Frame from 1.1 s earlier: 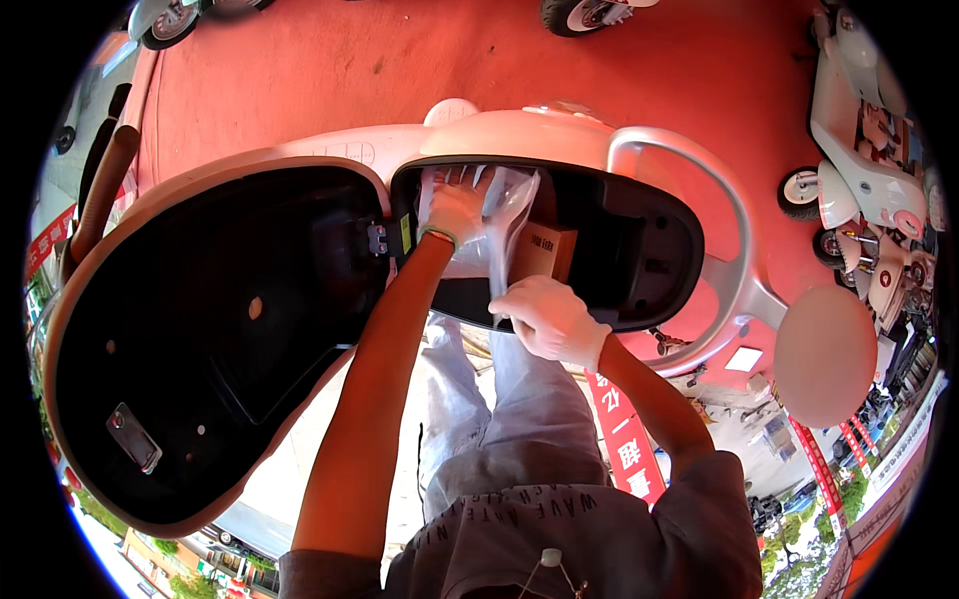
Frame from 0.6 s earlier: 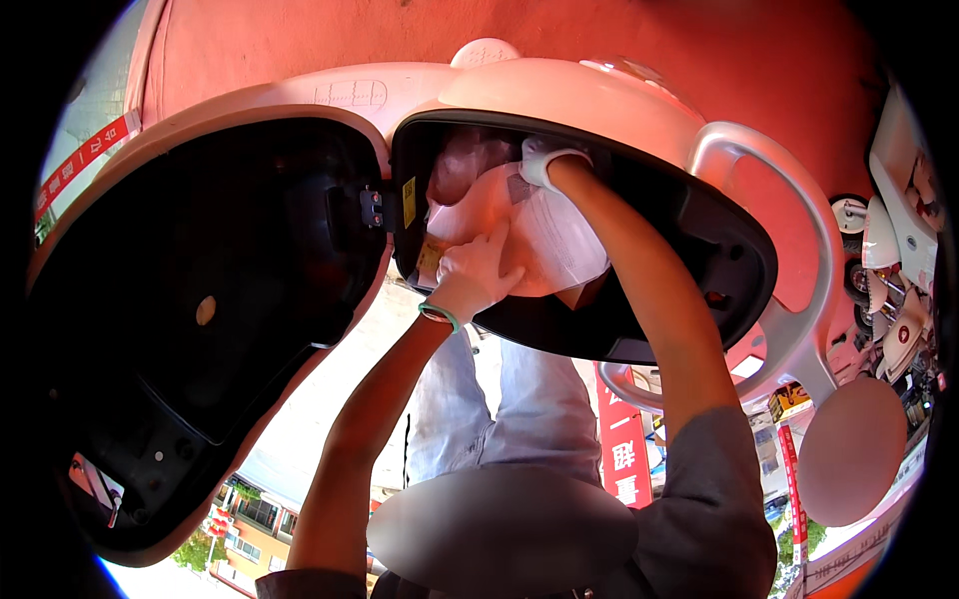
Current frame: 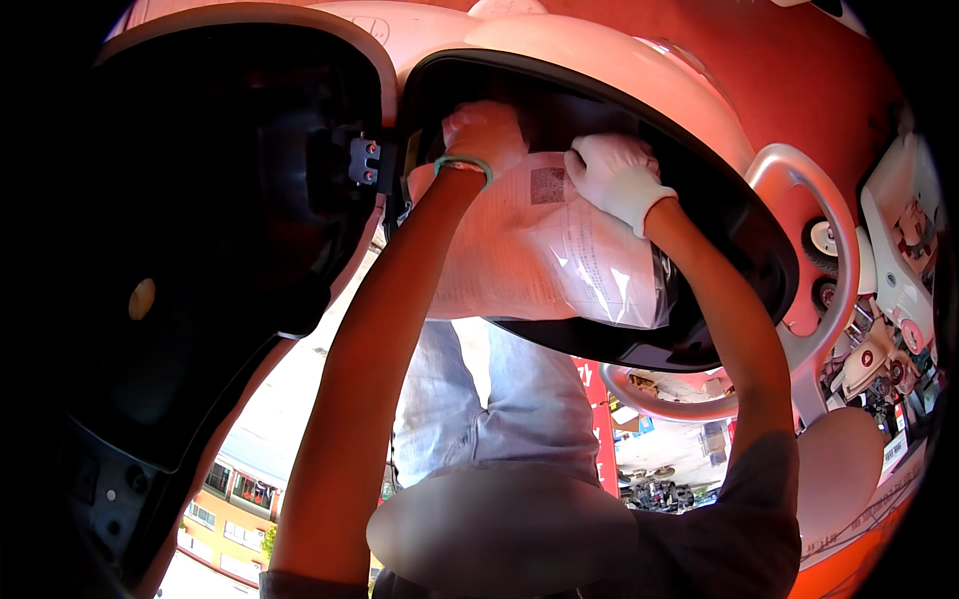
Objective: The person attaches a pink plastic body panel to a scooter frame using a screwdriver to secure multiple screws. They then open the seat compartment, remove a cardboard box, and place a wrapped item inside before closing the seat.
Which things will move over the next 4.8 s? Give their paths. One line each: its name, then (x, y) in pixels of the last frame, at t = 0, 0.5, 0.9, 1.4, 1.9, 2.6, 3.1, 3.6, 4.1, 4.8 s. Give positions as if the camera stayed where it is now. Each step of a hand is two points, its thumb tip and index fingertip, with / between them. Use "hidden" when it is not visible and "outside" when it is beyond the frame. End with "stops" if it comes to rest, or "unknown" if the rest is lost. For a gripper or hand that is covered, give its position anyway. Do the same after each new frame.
clear plastic bag of documents: (539, 247) (554, 294) (556, 299) (549, 266) (571, 265) (503, 241) (551, 274) (566, 310) (654, 331) (593, 325)
small brown cardboard box: (658, 302) (658, 302) (658, 302) (658, 302) (658, 302) (556, 242) (606, 302) hidden hidden hidden
plastic-wrapped reddish item: (482, 120) (520, 164) (519, 169) (524, 129) hidden hidden hidden hidden (528, 187) (523, 194)
white paper sheet: hidden hidden hidden hidden hidden (596, 202) (647, 296) hidden hidden hidden
left hand: (533, 141)/(503, 127) (565, 208)/(568, 193) (574, 232)/(574, 205) (504, 197)/(510, 162) (558, 132)/(556, 95) (550, 217)/(520, 157) (587, 268)/(615, 219) (576, 179)/(521, 120) (682, 244)/(637, 174) (643, 235)/(630, 192)
right hand: (575, 149)/(584, 149) (561, 141)/(570, 142) (568, 148)/(589, 157) (678, 260)/(698, 216) (612, 227)/(614, 229) (631, 197)/(637, 199) (721, 248)/(663, 210) (701, 326)/(712, 295) (755, 351)/(789, 276) (544, 130)/(546, 129)

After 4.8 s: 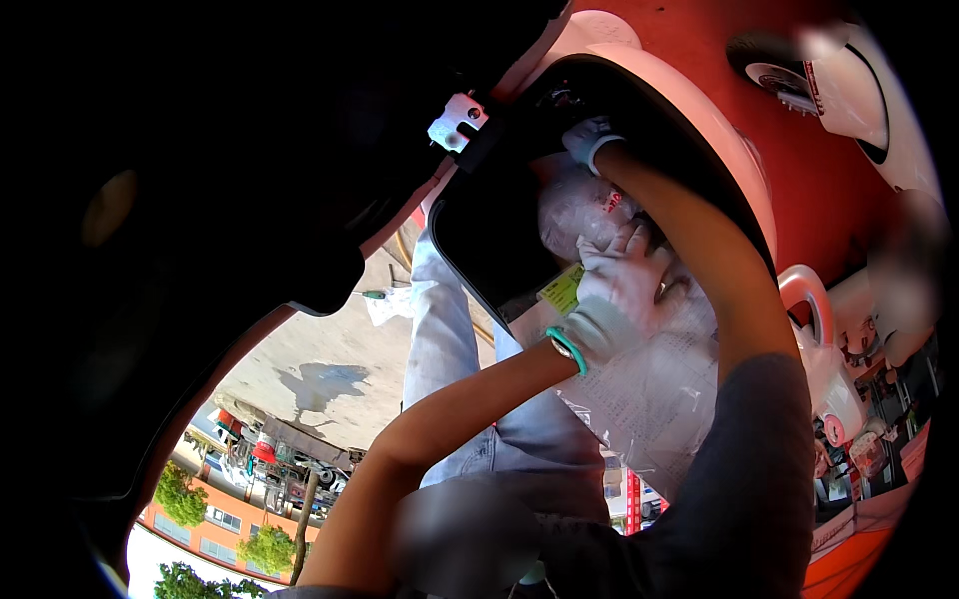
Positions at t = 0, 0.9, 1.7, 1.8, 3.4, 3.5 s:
clear plastic bag of documents: (637, 367) (610, 355) stops
left hand: (672, 288)/(669, 243) (590, 164)/(567, 155) (563, 171)/(560, 169) (567, 172)/(562, 170) (598, 147)/(595, 113) (467, 280)/(483, 241)
right hand: (583, 146)/(582, 144) (570, 138)/(565, 123) (582, 144)/(572, 119) (585, 144)/(576, 119) unknown

